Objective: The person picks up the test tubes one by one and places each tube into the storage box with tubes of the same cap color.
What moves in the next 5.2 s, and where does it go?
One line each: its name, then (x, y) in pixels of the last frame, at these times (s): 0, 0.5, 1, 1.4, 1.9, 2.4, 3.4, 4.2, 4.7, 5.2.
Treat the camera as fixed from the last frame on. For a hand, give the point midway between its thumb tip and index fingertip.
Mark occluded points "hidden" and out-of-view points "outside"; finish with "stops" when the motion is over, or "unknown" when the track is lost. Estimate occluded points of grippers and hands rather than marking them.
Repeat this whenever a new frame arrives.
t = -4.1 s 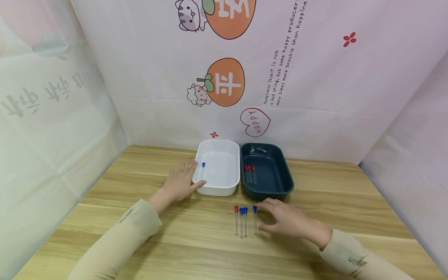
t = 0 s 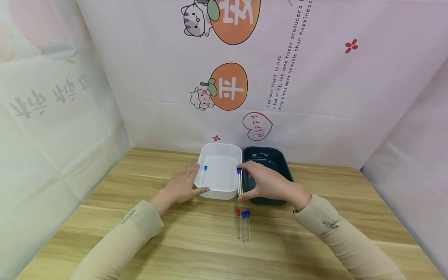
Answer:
blue-capped test tube: (240, 182) (232, 176) (222, 173) (220, 173) (214, 174) (211, 173) stops
right hand: (242, 182) (235, 177) (225, 173) (222, 172) (217, 173) (214, 174) (212, 175) (211, 174) (211, 174) (214, 171)

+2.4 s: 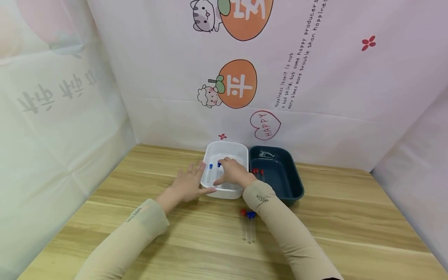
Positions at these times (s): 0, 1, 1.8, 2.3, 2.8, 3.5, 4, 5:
right hand: (220, 173) (218, 174) (217, 173) (216, 173) (220, 170) (224, 166) (227, 167) (248, 194)

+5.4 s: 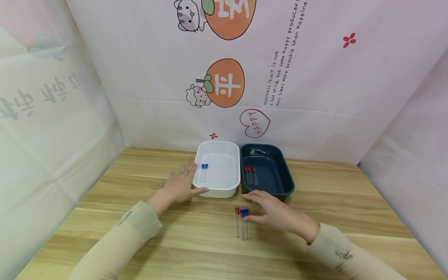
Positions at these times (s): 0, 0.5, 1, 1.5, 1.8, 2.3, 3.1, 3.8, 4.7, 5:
blue-capped test tube: (247, 224) (247, 224) (247, 224) (246, 223) (246, 223) (247, 223) (246, 219) (239, 207) (226, 188) (223, 184)
right hand: (247, 207) (249, 219) (249, 222) (248, 222) (248, 222) (250, 222) (247, 217) (241, 206) (229, 188) (225, 184)

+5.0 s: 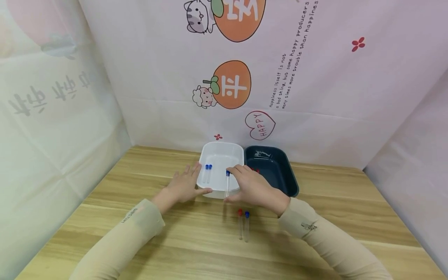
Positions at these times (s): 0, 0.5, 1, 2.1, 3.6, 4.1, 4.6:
blue-capped test tube: (227, 185) (222, 181) (219, 177) (215, 173) stops
right hand: (230, 185) (225, 181) (222, 178) (218, 173) (217, 175) stops

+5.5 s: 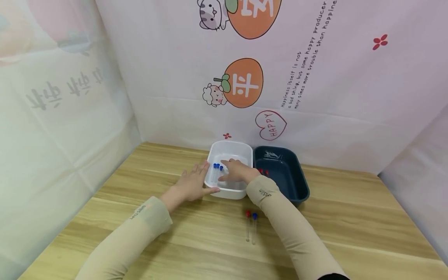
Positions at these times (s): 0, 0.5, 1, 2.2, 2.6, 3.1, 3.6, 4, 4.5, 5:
right hand: (224, 170) (225, 167) (231, 163) (253, 185) (263, 205) (266, 222) (259, 227) stops

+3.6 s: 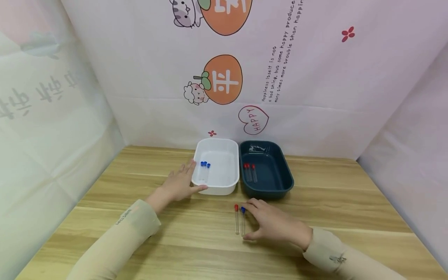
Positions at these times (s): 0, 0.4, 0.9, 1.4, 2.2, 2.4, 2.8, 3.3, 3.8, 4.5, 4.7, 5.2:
blue-capped test tube: (244, 222) (243, 222) (243, 221) (243, 221) (243, 215) (243, 212) (239, 203) (231, 196) (230, 183) (223, 173) (221, 171) (219, 168)
right hand: (245, 220) (243, 221) (246, 221) (246, 221) (246, 214) (246, 210) (243, 201) (235, 195) (234, 183) (227, 173) (224, 172) (222, 167)

